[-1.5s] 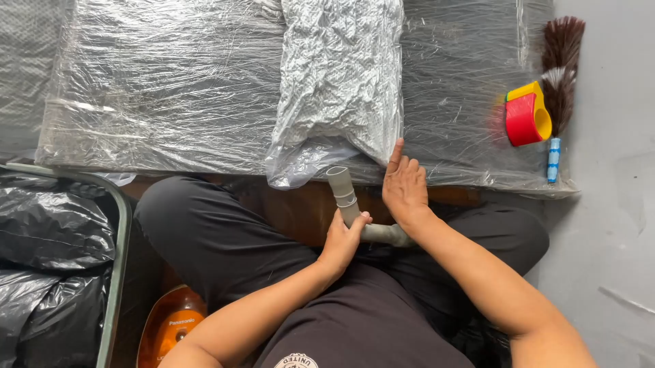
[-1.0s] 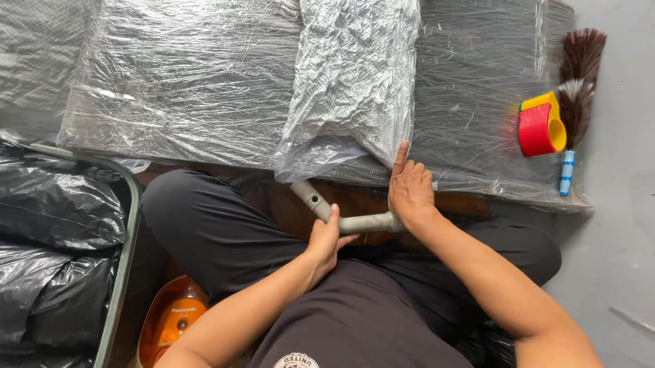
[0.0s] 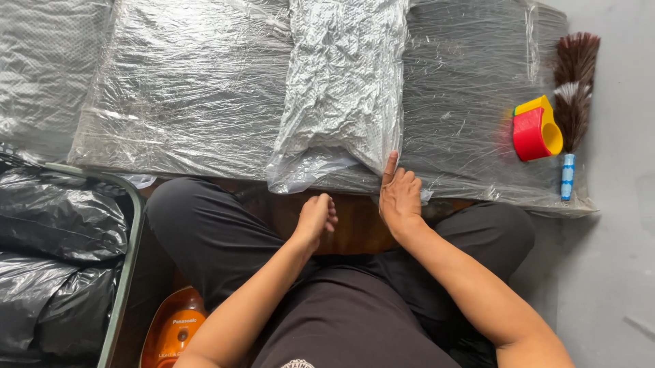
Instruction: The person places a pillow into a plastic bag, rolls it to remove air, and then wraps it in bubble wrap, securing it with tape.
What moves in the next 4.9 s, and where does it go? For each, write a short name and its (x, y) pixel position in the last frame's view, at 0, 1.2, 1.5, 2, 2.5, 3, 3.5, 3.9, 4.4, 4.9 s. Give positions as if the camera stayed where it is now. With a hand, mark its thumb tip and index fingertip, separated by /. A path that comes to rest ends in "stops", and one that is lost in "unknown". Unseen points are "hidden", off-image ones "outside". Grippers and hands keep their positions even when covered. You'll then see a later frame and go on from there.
white pillow in clear plastic bag: (343, 82) (372, 77) (373, 93) (385, 101) (381, 156) (377, 155) (370, 131) (381, 93) (376, 82) (336, 40)
left hand: (331, 199)/(334, 208) (451, 90)/(455, 65) (454, 130)/(448, 115) (196, 221)/(194, 209) outside outside (221, 298)/(198, 334) (336, 108)/(313, 112) (357, 68)/(334, 79) (396, 24)/(404, 23)
right hand: (393, 189)/(396, 154) (363, 203)/(372, 178) (367, 215)/(370, 211) (376, 195)/(383, 188) (371, 188)/(394, 185) (372, 184)/(390, 184) (367, 191)/(383, 181) (366, 198)/(378, 198) (361, 195)/(374, 197) (403, 154)/(400, 183)

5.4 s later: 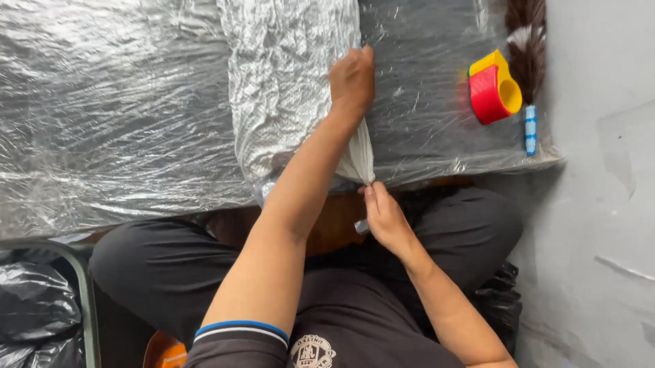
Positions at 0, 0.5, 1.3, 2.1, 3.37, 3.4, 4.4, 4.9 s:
white pillow in clear plastic bag: (292, 72) (304, 85) (308, 91) (316, 88) (299, 116) (300, 117) (303, 124) (301, 130)
strip of clear tape: hidden hidden hidden hidden (440, 205) (426, 204) (363, 199) (381, 198)
left hand: (351, 72)/(362, 70) (375, 187)/(362, 193) (374, 192)/(362, 187) (363, 188)/(366, 191) (355, 192)/(360, 197) stops
right hand: (369, 188)/(361, 195) (369, 194)/(373, 205) (364, 210)/(371, 199) (552, 234)/(554, 237) (435, 216)/(448, 219) (419, 213)/(431, 214) (368, 206)/(365, 201) (399, 188)/(389, 194)

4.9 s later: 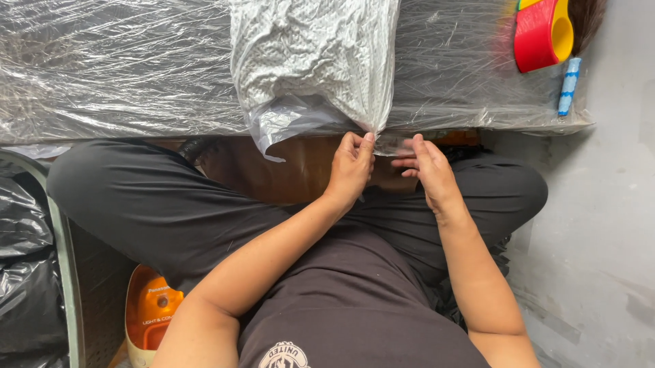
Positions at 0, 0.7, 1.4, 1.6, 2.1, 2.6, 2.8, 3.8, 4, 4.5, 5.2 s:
strip of clear tape: (394, 146) (380, 149) (347, 158) (344, 159) (342, 150) (357, 156) (363, 158) stops
left hand: (368, 134)/(369, 146) (366, 138)/(371, 154) (361, 154)/(368, 170) (359, 154)/(363, 164) (359, 159)/(362, 164) (359, 168)/(364, 168) (366, 171)/(367, 168) (362, 165)/(365, 170) (364, 166)/(369, 172) (363, 166)/(366, 172) (363, 171)/(362, 158)
right hand: (418, 136)/(403, 143) (390, 147)/(385, 151) (338, 146)/(334, 151) (333, 146)/(325, 150) (364, 153)/(360, 140) (352, 146)/(367, 146) (370, 154)/(380, 159) (357, 162)/(355, 162) (357, 161)/(355, 163) (372, 157)/(376, 145) (366, 157)/(373, 145)

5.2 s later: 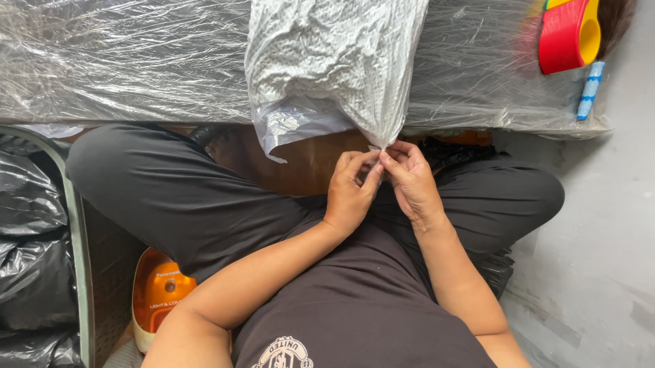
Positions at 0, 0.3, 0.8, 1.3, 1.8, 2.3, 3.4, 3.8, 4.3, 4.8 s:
white pillow in clear plastic bag: (335, 53) (334, 52) (332, 52) (332, 55) (332, 55) (333, 52) (340, 38) (339, 41) (343, 32) (343, 33)
left hand: (379, 167)/(379, 154) (377, 173)/(383, 155) (376, 170)/(379, 155) (384, 159)/(379, 157) (384, 159)/(381, 157) (381, 160)/(379, 162) (303, 159)/(284, 116) (287, 150)/(292, 146) (304, 80)/(300, 81) (296, 109)/(315, 81)
right hand: (382, 154)/(390, 142) (394, 154)/(387, 154) (394, 156)/(393, 156) (381, 156)/(379, 153) (392, 160)/(394, 152) (382, 157)/(389, 145) (372, 145)/(371, 136) (371, 145)/(366, 133) (370, 146)/(367, 135) (381, 144)/(363, 135)

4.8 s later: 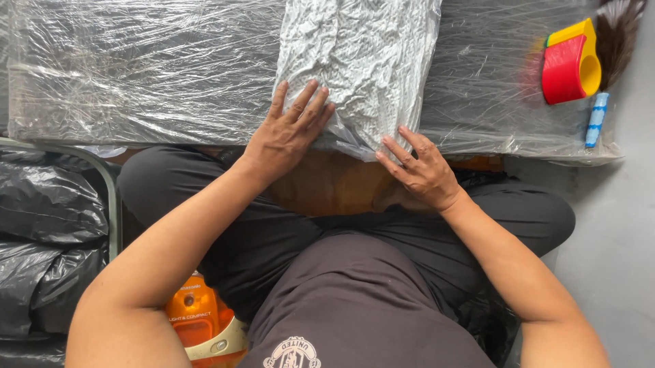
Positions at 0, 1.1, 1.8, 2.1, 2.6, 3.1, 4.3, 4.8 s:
white pillow in clear plastic bag: (358, 66) outside outside outside outside outside stops
left hand: (315, 131)/(333, 107) (355, 15)/outside (381, 55)/(419, 5) (390, 45)/(421, 4) (386, 42)/(370, 39) (378, 35)/(375, 28) (360, 75)/(377, 21) (363, 71)/(366, 31)
right hand: (392, 163)/(375, 155) (496, 23)/(477, 2) (486, 4)/outside (403, 74)/(439, 10) (384, 51)/(417, 23) (381, 29)/(396, 46) (376, 11)/(384, 30) (383, 31)/outside

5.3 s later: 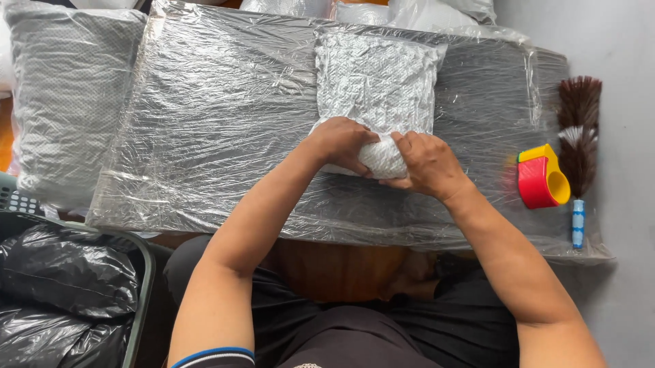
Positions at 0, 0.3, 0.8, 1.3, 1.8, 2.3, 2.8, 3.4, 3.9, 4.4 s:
white pillow in clear plastic bag: (376, 105) (375, 122) (371, 146) (371, 141) (370, 139) (372, 145) (371, 144) (374, 132) (376, 122) (380, 125)
left hand: (367, 177)/(373, 149) (368, 196)/(371, 165) (362, 230)/(360, 200) (366, 206)/(366, 176) (375, 213)/(373, 163) (353, 214)/(367, 165) (357, 204)/(369, 161) (367, 192)/(366, 152) (375, 152)/(367, 139) (371, 162)/(354, 129)
right hand: (382, 182)/(395, 135) (384, 199)/(399, 152) (385, 235)/(387, 191) (380, 209)/(378, 187) (382, 204)/(373, 182) (381, 207)/(396, 169) (384, 234)/(395, 161) (394, 202)/(397, 148) (399, 167)/(391, 135) (402, 171)/(389, 134)

